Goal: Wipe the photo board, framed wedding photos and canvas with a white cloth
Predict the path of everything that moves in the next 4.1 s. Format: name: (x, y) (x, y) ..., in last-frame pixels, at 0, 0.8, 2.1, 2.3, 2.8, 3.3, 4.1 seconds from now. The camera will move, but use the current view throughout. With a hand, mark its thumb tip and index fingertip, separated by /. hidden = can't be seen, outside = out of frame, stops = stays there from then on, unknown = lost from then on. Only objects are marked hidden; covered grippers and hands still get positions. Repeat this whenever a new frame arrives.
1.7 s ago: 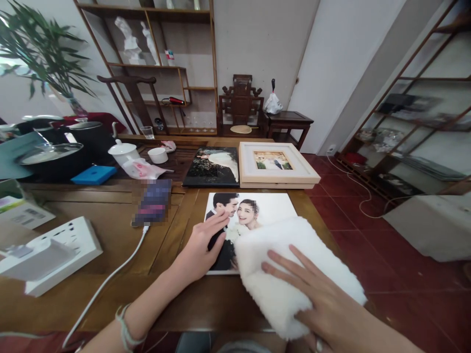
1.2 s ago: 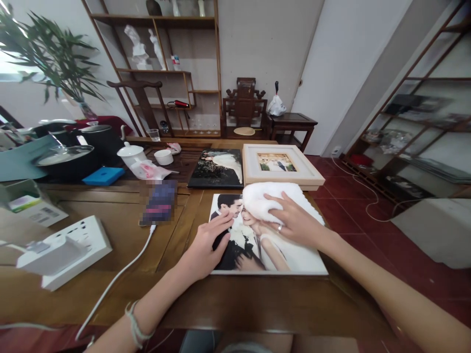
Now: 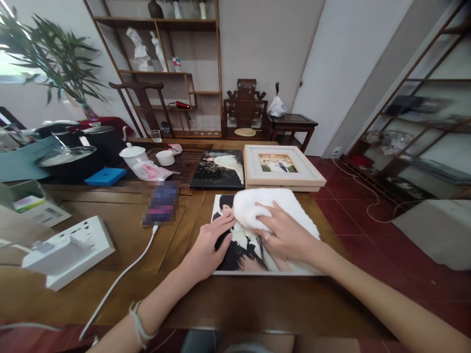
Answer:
fluffy white cloth: (274, 214) (275, 205) (238, 199) (240, 197) (289, 205) (305, 255) (297, 227)
left hand: (232, 234)/(240, 222) (230, 232)/(235, 212) (232, 235)/(239, 222) (232, 235)/(239, 222) (230, 233)/(235, 216) stops
right hand: (260, 229)/(249, 226) (259, 218)/(250, 217) (223, 201)/(227, 208) (226, 198)/(230, 208) (289, 214)/(295, 224) (320, 303)/(312, 309) (298, 255)/(289, 257)

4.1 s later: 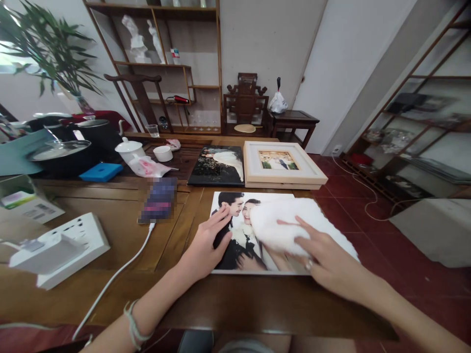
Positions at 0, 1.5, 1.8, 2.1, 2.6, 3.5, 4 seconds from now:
fluffy white cloth: (298, 227) (277, 217) (270, 199) (283, 250) (280, 220) (289, 264) (261, 202)
left hand: (232, 231)/(236, 213) (232, 233)/(237, 214) (231, 232)/(235, 214) (232, 232)/(237, 214) (232, 232)/(235, 215) (232, 232)/(238, 213) (233, 235)/(240, 222)
right hand: (299, 255)/(289, 257) (272, 238)/(259, 235) (257, 209)/(249, 213) (275, 288)/(257, 281) (271, 239)/(261, 241) (292, 308)/(269, 299) (244, 206)/(250, 219)

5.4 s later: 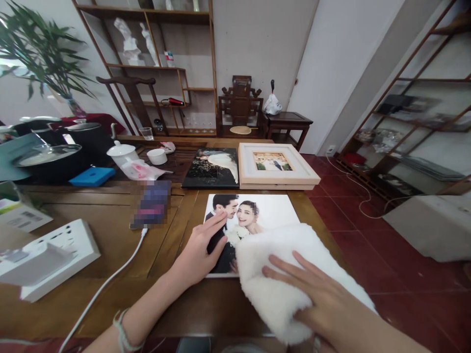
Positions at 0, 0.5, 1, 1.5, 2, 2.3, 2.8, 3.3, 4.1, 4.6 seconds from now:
fluffy white cloth: (298, 276) (283, 201) (294, 283) (273, 200) (287, 275) (268, 212) (274, 241) (290, 226) (290, 250) (234, 202)
left hand: (227, 236)/(231, 218) (226, 237)/(232, 218) (226, 237)/(231, 218) (225, 237)/(231, 218) (225, 234)/(231, 217) (222, 234)/(232, 219) (222, 234)/(234, 219) (221, 235)/(231, 219) (225, 237)/(235, 228) (225, 239)/(233, 231)
right hand: (314, 328)/(287, 334) (283, 218)/(266, 215) (295, 329)/(286, 340) (273, 216)/(254, 211) (287, 323)/(276, 328) (261, 234)/(244, 229) (269, 282)/(250, 278) (285, 247)/(269, 242) (294, 283)/(276, 278) (224, 211)/(220, 217)

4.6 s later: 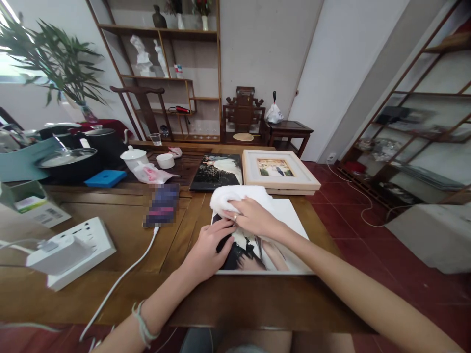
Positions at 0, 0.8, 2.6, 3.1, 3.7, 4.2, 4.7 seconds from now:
fluffy white cloth: (241, 203) (260, 235) hidden (304, 233) (303, 233) (290, 213) (304, 258)
white wedding portrait photo board: (265, 235) (257, 247) (257, 239) (253, 236) stops
left hand: (232, 237)/(240, 231) (193, 212)/(201, 211) (219, 210)/(222, 211) (224, 216)/(216, 210) (227, 231)/(221, 218) (218, 232)/(227, 218) (219, 232)/(226, 219)
right hand: (232, 211)/(228, 217) (245, 271)/(238, 262) unknown

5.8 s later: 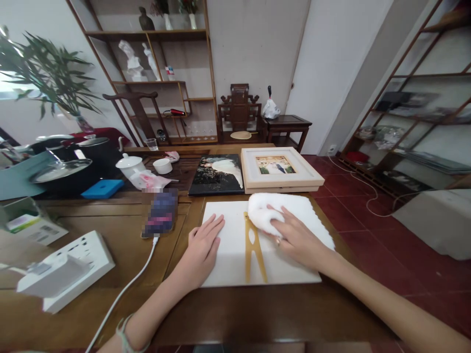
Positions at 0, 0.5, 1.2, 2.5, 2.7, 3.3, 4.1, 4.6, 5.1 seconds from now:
fluffy white cloth: (288, 219) (292, 266) (265, 213) (276, 278) (271, 248) (253, 260) (229, 206) (293, 219) (291, 218)
left hand: (217, 237)/(227, 223) (217, 237)/(228, 222) (217, 237)/(228, 222) (215, 237)/(228, 223) (217, 238)/(227, 224) (210, 230)/(217, 211) (220, 239)/(232, 234) (220, 240)/(230, 228) (220, 240)/(229, 228)
right hand: (279, 237)/(263, 232) (271, 303)/(256, 291) (254, 234)/(240, 228) (251, 330)/(249, 319) (259, 281)/(241, 270) (233, 317)/(225, 303) (222, 221)/(211, 222) (290, 240)/(277, 237) (279, 242)/(269, 239)

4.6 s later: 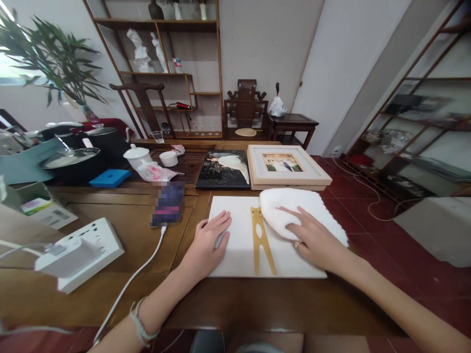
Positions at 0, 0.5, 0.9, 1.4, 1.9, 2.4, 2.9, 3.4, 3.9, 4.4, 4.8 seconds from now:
fluffy white cloth: (300, 216) (298, 215) (325, 274) (295, 208) (328, 277) (287, 210) (300, 276) (272, 215) (282, 255) (268, 214) (279, 264)
right hand: (296, 235)/(283, 232) (286, 237)/(275, 234) (324, 315)/(313, 321) (281, 222)/(274, 220) (328, 320)/(313, 319) (265, 222)/(258, 220) (275, 316)/(276, 311) (257, 237)/(244, 231) (268, 299)/(252, 287) (250, 240)/(240, 231) (263, 314)/(255, 299)

